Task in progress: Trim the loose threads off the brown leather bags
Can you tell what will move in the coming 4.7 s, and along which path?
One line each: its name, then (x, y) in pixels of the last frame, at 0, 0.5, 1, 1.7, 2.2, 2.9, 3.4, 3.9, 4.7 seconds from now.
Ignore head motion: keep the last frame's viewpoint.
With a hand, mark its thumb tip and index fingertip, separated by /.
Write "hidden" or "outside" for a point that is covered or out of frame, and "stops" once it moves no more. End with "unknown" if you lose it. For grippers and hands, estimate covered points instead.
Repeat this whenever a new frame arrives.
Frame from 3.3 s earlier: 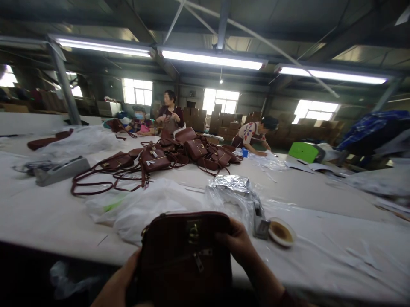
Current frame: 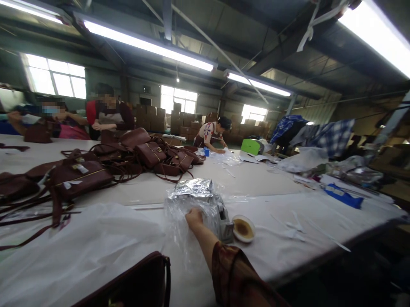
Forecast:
small white tissue paper piece: hidden hidden (161, 268) outside outside outside outside stops
right hand: (189, 215)/(187, 218) (193, 214)/(193, 216) (169, 260)/(174, 262) outside/(138, 305) outside outside outside outside outside

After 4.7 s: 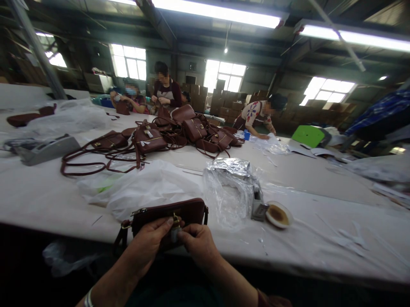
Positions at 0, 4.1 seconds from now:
right hand: (178, 233)/(177, 239) (219, 183)/(217, 183)

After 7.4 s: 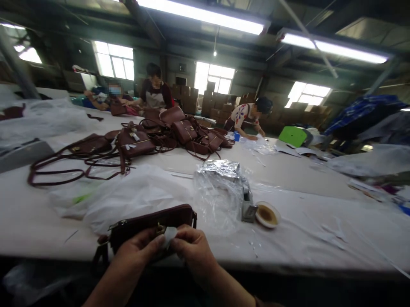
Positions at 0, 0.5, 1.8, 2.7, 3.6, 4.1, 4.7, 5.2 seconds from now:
small white tissue paper piece: (170, 236) (165, 243) (162, 254) (152, 249) (157, 237) (158, 233) (157, 229) (157, 234)
left hand: (168, 234)/(170, 227) (160, 235)/(166, 232) (159, 237)/(165, 238) (148, 242)/(151, 239) (157, 239)/(161, 235) (158, 239)/(162, 235) (156, 231)/(160, 227) (158, 230)/(160, 227)
right hand: (171, 244)/(171, 244) (169, 240)/(168, 247) (164, 245)/(163, 253) (160, 240)/(153, 244) (163, 225)/(158, 231) (162, 233)/(158, 236) (160, 224)/(157, 232) (167, 232)/(163, 236)

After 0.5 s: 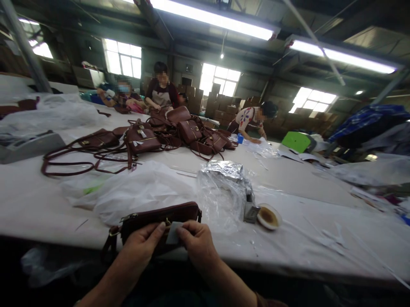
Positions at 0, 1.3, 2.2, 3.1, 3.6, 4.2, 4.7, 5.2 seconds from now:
small white tissue paper piece: (174, 233) (171, 243) (161, 238) (167, 228) (167, 223) (167, 220) (167, 224) (167, 224)
left hand: (171, 225)/(175, 224) (170, 226)/(174, 228) (159, 231)/(161, 229) (167, 229)/(169, 226) (168, 229)/(170, 226) (166, 221)/(168, 219) (168, 220)/(170, 219) (166, 224)/(169, 222)
right hand: (178, 230)/(176, 237) (173, 235)/(171, 243) (169, 230)/(163, 233) (172, 217)/(167, 222) (171, 224)/(167, 226) (170, 216)/(167, 222) (176, 223)/(172, 227) (168, 227)/(165, 239)

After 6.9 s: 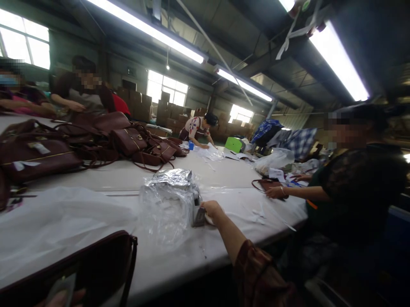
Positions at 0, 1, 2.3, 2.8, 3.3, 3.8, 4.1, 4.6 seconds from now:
right hand: (201, 199)/(202, 204) (185, 236)/(187, 244) outside outside/(45, 283) (53, 299)/(67, 259) (48, 306)/(64, 260) (51, 302)/(67, 256) (67, 300)/(73, 253)

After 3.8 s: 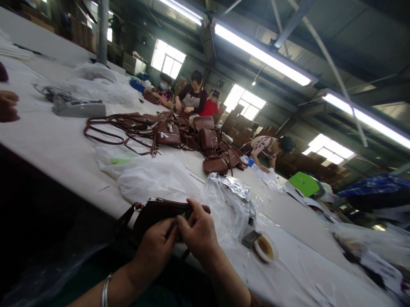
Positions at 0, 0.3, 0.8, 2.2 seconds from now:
brown leather bag with gold zippers: (169, 220) (170, 218) (171, 220) (177, 221)
small white tissue paper piece: (175, 223) (173, 224) (178, 221) (184, 226)
left hand: (181, 225)/(186, 224) (181, 224)/(177, 216) (184, 224)/(183, 217) (188, 229)/(186, 224)
right hand: (182, 219)/(188, 199) (183, 217)/(189, 198) (189, 223)/(195, 199) (193, 227)/(189, 230)

